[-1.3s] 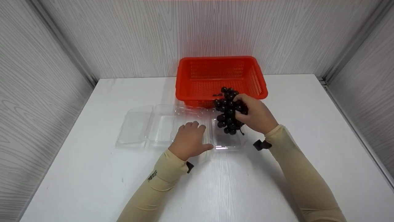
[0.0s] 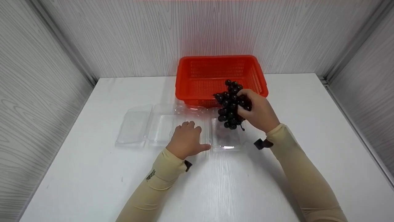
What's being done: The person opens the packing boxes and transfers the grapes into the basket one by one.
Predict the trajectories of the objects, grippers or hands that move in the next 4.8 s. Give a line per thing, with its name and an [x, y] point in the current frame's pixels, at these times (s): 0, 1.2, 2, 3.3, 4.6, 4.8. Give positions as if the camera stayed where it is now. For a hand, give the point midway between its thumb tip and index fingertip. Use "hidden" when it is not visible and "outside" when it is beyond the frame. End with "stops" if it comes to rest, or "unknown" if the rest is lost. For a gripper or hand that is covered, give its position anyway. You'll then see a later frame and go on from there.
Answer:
bunch of dark grapes: [231, 105] [234, 102] [236, 100] [238, 96] [228, 79] [227, 77]
right hand: [236, 99] [239, 96] [241, 93] [243, 89] [234, 70] [234, 69]

